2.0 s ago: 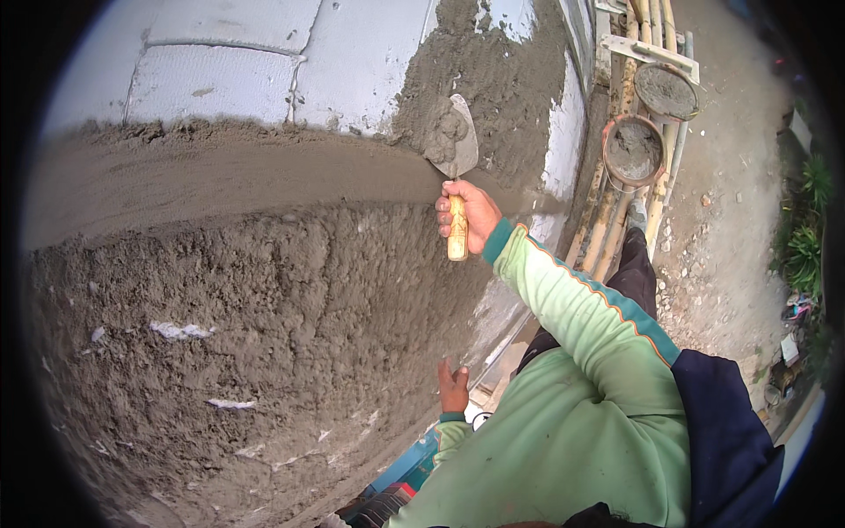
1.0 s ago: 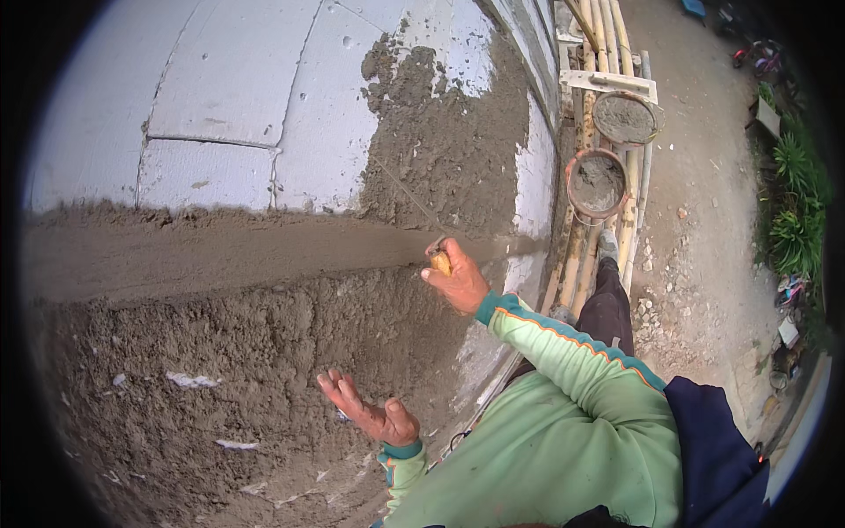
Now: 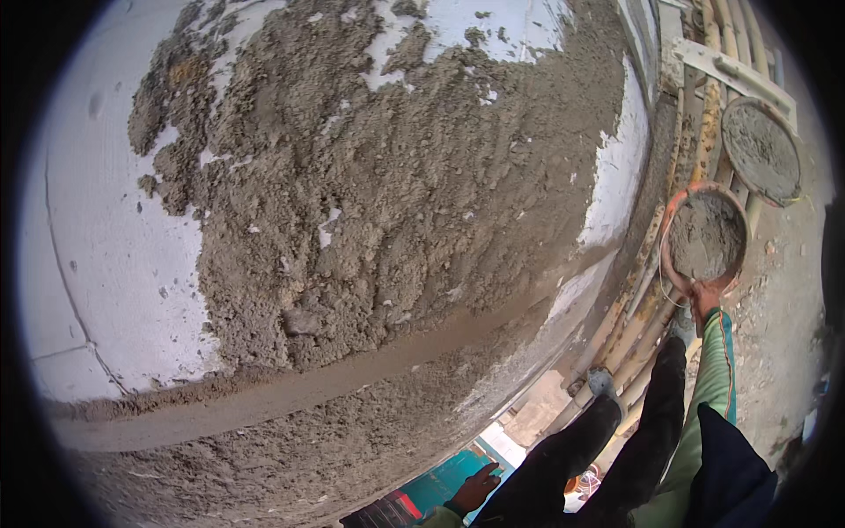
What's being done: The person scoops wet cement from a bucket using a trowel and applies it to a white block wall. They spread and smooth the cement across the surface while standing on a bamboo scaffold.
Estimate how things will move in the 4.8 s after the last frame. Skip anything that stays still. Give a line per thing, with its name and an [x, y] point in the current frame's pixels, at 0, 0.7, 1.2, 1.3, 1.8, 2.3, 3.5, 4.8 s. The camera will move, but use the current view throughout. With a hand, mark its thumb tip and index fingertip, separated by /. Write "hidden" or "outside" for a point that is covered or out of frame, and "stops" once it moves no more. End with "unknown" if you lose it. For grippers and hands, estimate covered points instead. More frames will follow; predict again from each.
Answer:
steel trowel with wooden handle: [695, 280] hidden [459, 343] [581, 304] [745, 207] [704, 244] hidden [233, 473]
left hand: [500, 474]/[498, 460] [460, 437]/[459, 415] [464, 442]/[465, 423] [468, 453]/[468, 435] [485, 490]/[490, 482] [492, 469]/[492, 457] [433, 441]/[438, 427] [438, 451]/[444, 440]

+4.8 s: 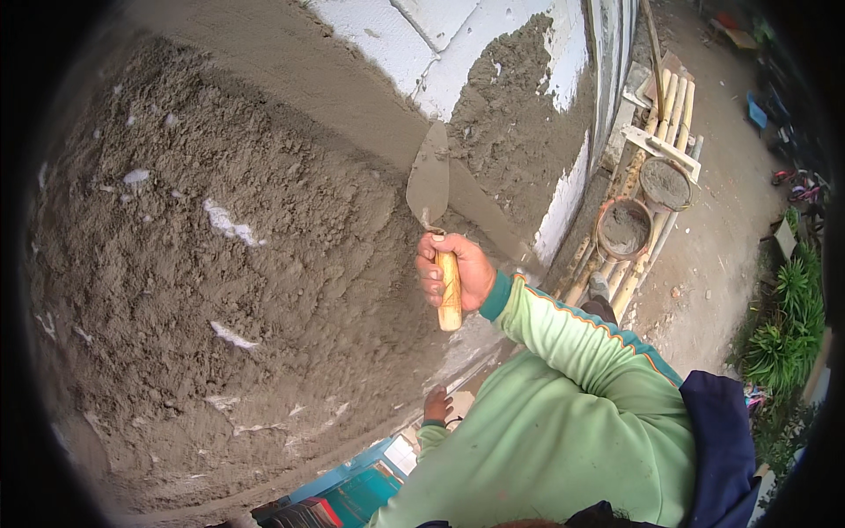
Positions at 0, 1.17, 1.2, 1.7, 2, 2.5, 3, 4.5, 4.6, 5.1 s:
steel trowel with wooden handle: [436, 224] [499, 204] [487, 205] [501, 233] [455, 213] [431, 227] [584, 258] [501, 268] [521, 260] [572, 262]
left hand: [444, 387]/[442, 385] [453, 407]/[451, 403] [453, 408]/[452, 404] [451, 398]/[452, 394] [450, 400]/[449, 395] [452, 415]/[451, 411] [465, 421]/[461, 413] [516, 409]/[511, 408] [526, 406]/[521, 407] [535, 419]/[532, 437]
right hand: [438, 239]/[436, 257] [498, 203]/[489, 227] [488, 205]/[480, 230] [490, 235]/[486, 257] [441, 225]/[440, 246] [416, 252]/[421, 270] [553, 258]/[555, 269] [476, 263]/[475, 265] [490, 267]/[490, 270] [547, 296]/[553, 296]

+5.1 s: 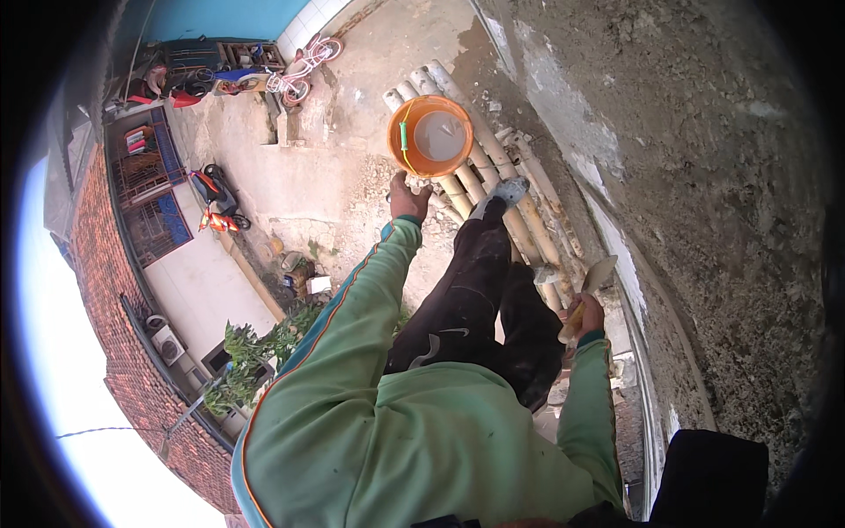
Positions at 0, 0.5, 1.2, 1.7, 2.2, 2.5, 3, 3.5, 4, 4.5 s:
steel trowel with wooden handle: [586, 293] [599, 296] [560, 330] [578, 357] stops
orange water bucket with green grip: [430, 136] [425, 137] [546, 204] [624, 352] [614, 460] [611, 427] [609, 407] [608, 361] [543, 199] [440, 132]
small clear plastic cup: hidden hidden hidden hidden [592, 339] [581, 398] [559, 385] hidden hidden hidden
left hand: [430, 190]/[401, 174] [427, 140]/[418, 140] [519, 192]/[515, 192] [606, 351]/[605, 346] [592, 463]/[596, 450] [593, 424]/[595, 416] [589, 402]/[591, 394] [588, 338]/[586, 334] [520, 187]/[515, 182] [439, 141]/[439, 139]
right hand: [584, 292]/[578, 296] [585, 302]/[595, 303] [542, 359]/[547, 352] [580, 370]/[589, 362] [580, 342]/[586, 340] [572, 396]/[565, 399] [571, 402]/[560, 381] [568, 348]/[566, 347] [522, 406]/[515, 409] [536, 443]/[533, 442]

